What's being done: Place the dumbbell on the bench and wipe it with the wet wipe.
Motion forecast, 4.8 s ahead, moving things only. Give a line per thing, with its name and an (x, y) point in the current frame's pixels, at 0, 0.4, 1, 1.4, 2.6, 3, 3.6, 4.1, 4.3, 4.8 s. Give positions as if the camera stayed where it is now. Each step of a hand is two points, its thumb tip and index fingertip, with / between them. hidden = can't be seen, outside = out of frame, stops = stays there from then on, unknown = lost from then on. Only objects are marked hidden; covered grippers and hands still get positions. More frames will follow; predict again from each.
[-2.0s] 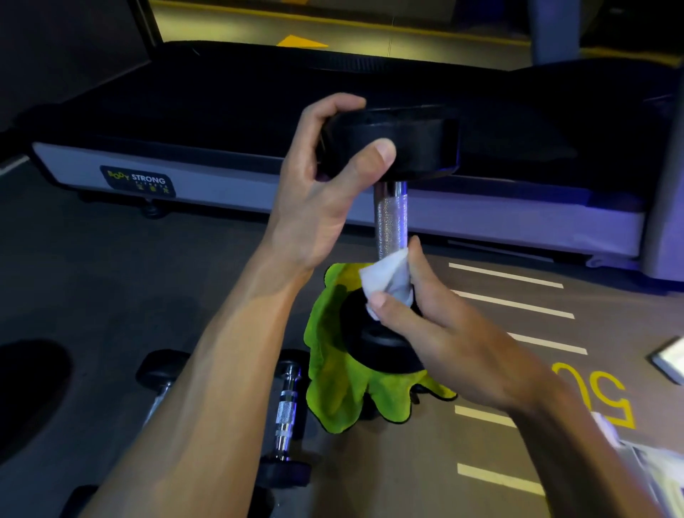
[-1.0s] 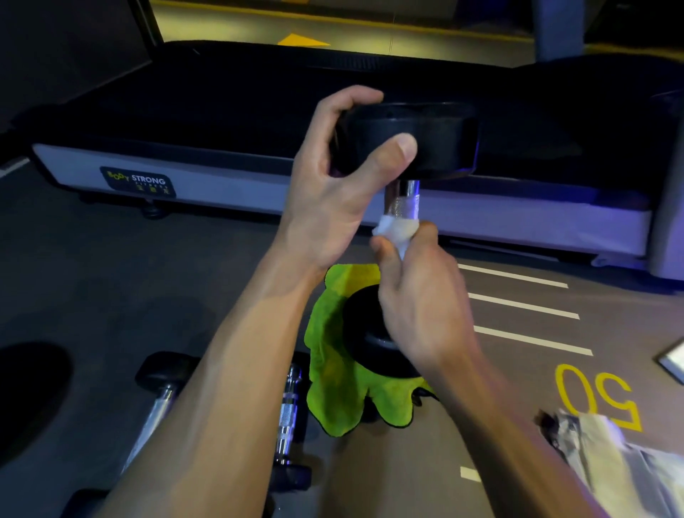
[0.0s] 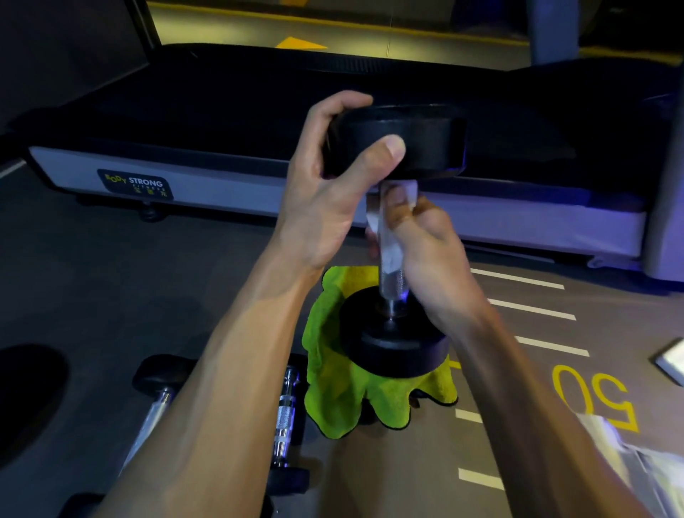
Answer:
white wet wipe: (389, 224) (420, 238) (409, 217) (398, 233) (397, 252) (406, 289) (402, 305) (371, 333) (394, 330) (388, 336)
left hand: (394, 141)/(373, 106) (404, 154)/(385, 113) (418, 158)/(392, 115) (435, 146)/(402, 105) (402, 138)/(371, 109) (417, 157)/(384, 112) (402, 145)/(371, 113) (411, 150)/(378, 115) stops
right hand: (392, 190)/(373, 233) (419, 190)/(392, 186) (392, 222)/(412, 178) (403, 187)/(405, 207) (369, 263)/(375, 274) (400, 313)/(383, 304) (410, 318)/(389, 304) (365, 325)/(378, 342) (391, 329)/(407, 343) (372, 333)/(369, 342)

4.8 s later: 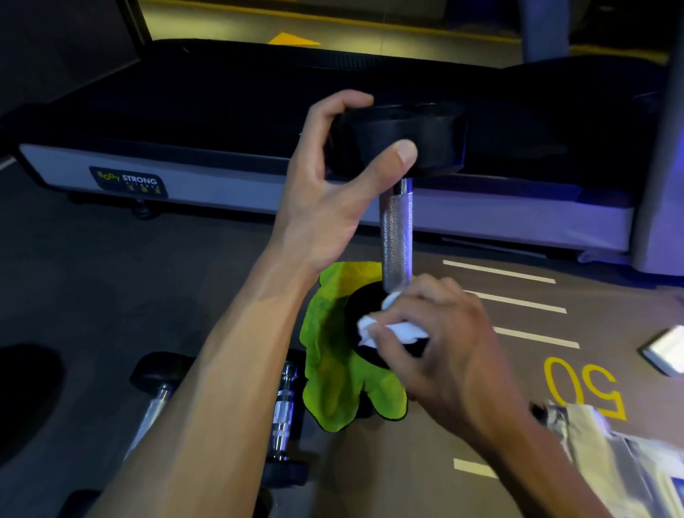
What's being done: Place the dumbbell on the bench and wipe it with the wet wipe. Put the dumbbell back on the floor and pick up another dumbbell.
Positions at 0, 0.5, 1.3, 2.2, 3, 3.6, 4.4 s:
black dumbbell with chrome handle: (397, 237) (396, 234) (409, 238) (400, 236) (398, 233) (340, 237) (245, 344)
white wet wipe: (387, 328) (394, 295) (397, 277) (401, 262) (405, 283) (411, 286) (328, 406)
left hand: (407, 149)/(372, 111) (405, 145)/(371, 108) (428, 152)/(393, 112) (404, 145)/(374, 111) (407, 229)/(383, 208) (331, 233)/(356, 244) (244, 339)/(238, 367)
right hand: (371, 325)/(368, 334) (407, 298)/(409, 294) (373, 283)/(395, 266) (408, 226)/(373, 295) (388, 283)/(386, 292) (436, 286)/(408, 268) (344, 389)/(325, 376)

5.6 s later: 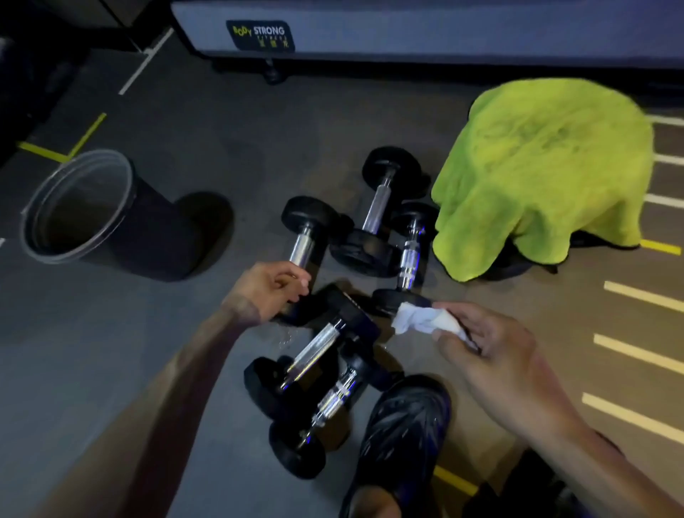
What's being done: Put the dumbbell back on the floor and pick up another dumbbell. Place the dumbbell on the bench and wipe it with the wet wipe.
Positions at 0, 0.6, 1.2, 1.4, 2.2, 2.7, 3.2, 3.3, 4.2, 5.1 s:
black dumbbell with chrome handle: (300, 254) (300, 254) (298, 259) (297, 259) (291, 248) outside outside outside outside outside
white wet wipe: (427, 321) (401, 354) (406, 322) (404, 317) (437, 315) (634, 133) outside outside (637, 113) (615, 21)
left hand: (308, 289)/(310, 289) (262, 273)/(266, 288) (308, 230)/(299, 247) (310, 226)/(306, 245) (296, 211)/(300, 225) outside outside outside outside outside
right hand: (433, 333)/(425, 309) (419, 358)/(396, 344) (413, 314)/(399, 304) (412, 307)/(394, 308) (449, 311)/(429, 299) outside/(650, 97) outside outside (652, 109)/(621, 58) (612, 44)/(575, 50)

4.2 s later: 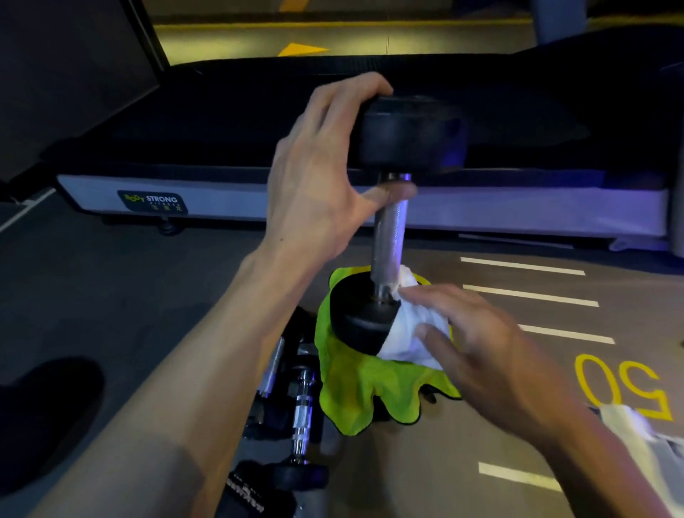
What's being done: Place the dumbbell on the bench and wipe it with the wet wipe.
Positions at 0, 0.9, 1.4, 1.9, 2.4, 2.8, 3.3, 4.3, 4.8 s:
black dumbbell with chrome handle: (389, 235) (393, 217) (391, 216) (390, 214) (389, 213) (382, 216) (375, 214) stops
white wet wipe: (411, 329) (383, 267) (378, 270) (375, 274) (376, 250) (376, 213) (433, 183) (378, 170) (377, 219)
left hand: (417, 196)/(380, 95) (415, 177)/(380, 85) (416, 180)/(380, 90) (401, 126)/(380, 82) (364, 104)/(376, 78) (354, 104)/(366, 79) (339, 107)/(350, 83) (336, 106)/(347, 81) (342, 112)/(353, 83)
right hand: (419, 326)/(393, 290) (384, 283)/(366, 282) (378, 266)/(370, 263) (383, 265)/(373, 249) (384, 257)/(377, 241) (413, 220)/(395, 193) (441, 199)/(436, 192) (392, 228)/(364, 185) (386, 247)/(356, 238)

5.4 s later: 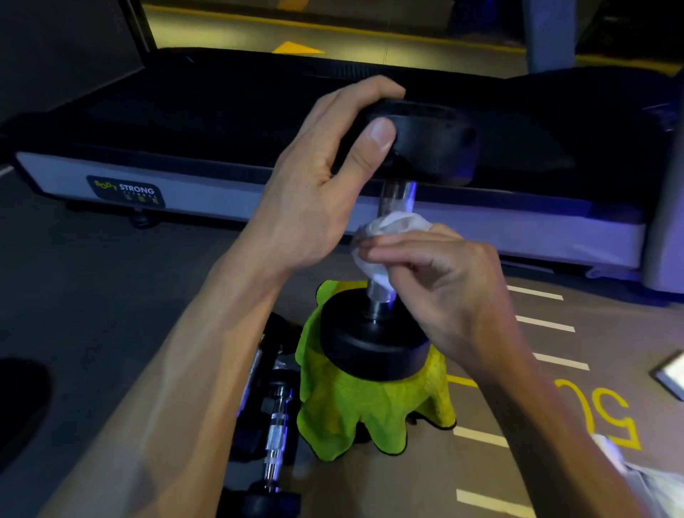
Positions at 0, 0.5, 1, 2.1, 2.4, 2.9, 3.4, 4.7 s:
black dumbbell with chrome handle: (390, 240) (388, 238) (385, 237) (367, 233) (367, 241) (372, 237) (369, 237) (377, 235)
white wet wipe: (385, 240) (384, 296) (388, 293) (358, 267) (365, 216) (367, 254) (374, 233) (371, 269)
left hand: (377, 124)/(391, 94) (368, 129)/(388, 97) (362, 129)/(382, 102) (375, 132)/(355, 106) (379, 137)/(358, 108) (392, 137)/(367, 107) (384, 137)/(363, 103) (393, 138)/(370, 104)
right hand: (399, 264)/(368, 259) (404, 317)/(380, 321) (402, 316)/(378, 324) (366, 273)/(360, 269) (380, 219)/(377, 218) (387, 281)/(374, 244) (380, 270)/(375, 222) (393, 280)/(364, 277)

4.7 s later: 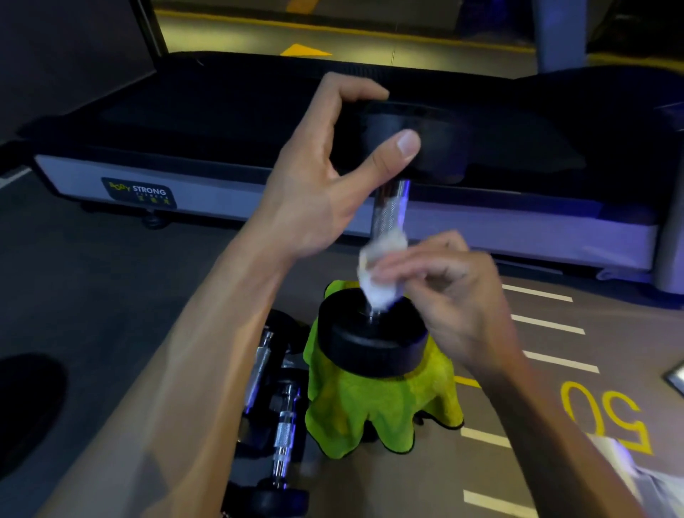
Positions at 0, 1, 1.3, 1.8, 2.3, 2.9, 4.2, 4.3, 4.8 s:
black dumbbell with chrome handle: (387, 235) (386, 233) (380, 235) (375, 237) stops
white wet wipe: (381, 269) (389, 262) (388, 233) (380, 230) (372, 247) (375, 204) (380, 243) (386, 201) (380, 266)
left hand: (404, 141)/(381, 108) (400, 137)/(381, 101) (385, 134)/(367, 103) (374, 136)/(356, 104) (364, 134)/(347, 106) (371, 134)/(353, 102) (372, 142)/(351, 108) (372, 143)/(351, 109) (391, 136)/(347, 108)
right hand: (402, 279)/(373, 276) (392, 266)/(397, 269) (390, 234)/(405, 236) (393, 247)/(388, 241) (372, 279)/(365, 254) (373, 237)/(377, 190) (359, 312)/(364, 257) (361, 275)/(369, 220) (369, 269)/(389, 264)

